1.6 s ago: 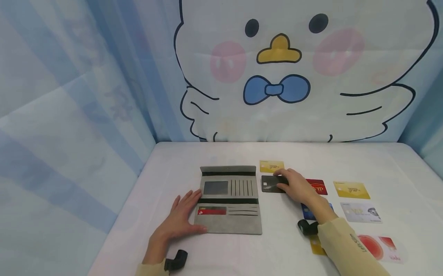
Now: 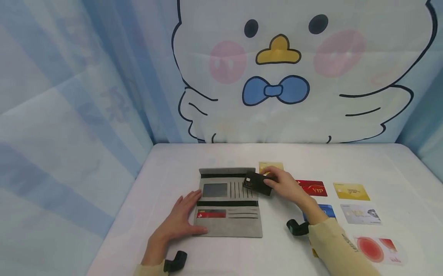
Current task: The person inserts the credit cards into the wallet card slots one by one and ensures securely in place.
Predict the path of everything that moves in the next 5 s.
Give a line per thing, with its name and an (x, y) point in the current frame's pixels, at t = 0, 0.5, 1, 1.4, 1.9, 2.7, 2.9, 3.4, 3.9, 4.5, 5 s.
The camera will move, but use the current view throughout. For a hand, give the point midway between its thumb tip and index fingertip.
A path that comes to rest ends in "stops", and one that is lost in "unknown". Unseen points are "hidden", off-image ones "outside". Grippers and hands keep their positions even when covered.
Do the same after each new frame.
black credit card: (258, 183) (233, 188) (218, 192) (213, 197) (213, 200) (212, 201) (212, 202) (211, 203) (211, 206) (211, 208) (211, 209)
right hand: (263, 177) (237, 182) (223, 186) (219, 189) (218, 193) (215, 195) (215, 195) (216, 197) (216, 199) (215, 203) (214, 204)

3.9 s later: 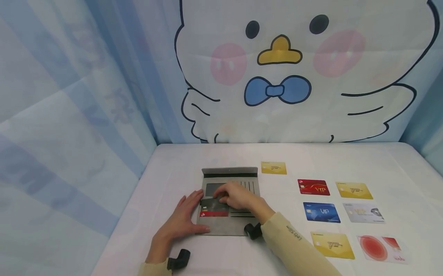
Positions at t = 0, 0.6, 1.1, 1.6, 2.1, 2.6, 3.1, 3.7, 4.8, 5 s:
right hand: (218, 198) (218, 202) (217, 203) (215, 204) (215, 204) (216, 204) (221, 199) (224, 197) (241, 197) (247, 197)

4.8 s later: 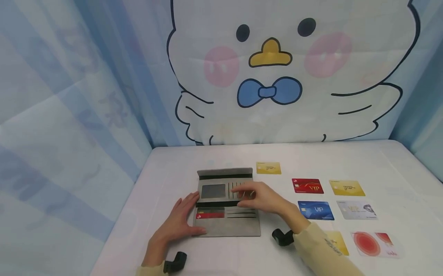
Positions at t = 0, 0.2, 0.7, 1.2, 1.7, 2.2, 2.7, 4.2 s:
right hand: (236, 197) (242, 198) (259, 187) (268, 174) (270, 165) stops

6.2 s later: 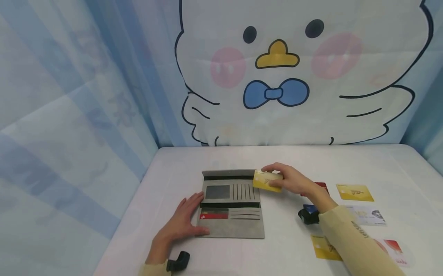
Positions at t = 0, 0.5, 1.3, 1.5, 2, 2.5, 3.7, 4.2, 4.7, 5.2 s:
gold VIP card: (267, 181) (260, 188) (248, 199) (246, 203) (244, 207) (245, 209) (245, 211) stops
right hand: (265, 176) (257, 183) (246, 193) (243, 197) (241, 201) (242, 203) (242, 206) (243, 205) (241, 207) (243, 210)

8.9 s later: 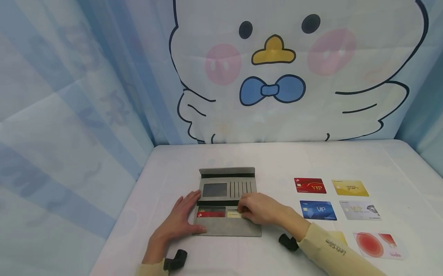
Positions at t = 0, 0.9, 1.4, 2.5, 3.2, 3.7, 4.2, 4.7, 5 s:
right hand: (242, 214) (240, 213) (237, 215) (241, 207) (250, 204) (267, 202) (287, 205) (304, 206) (308, 208)

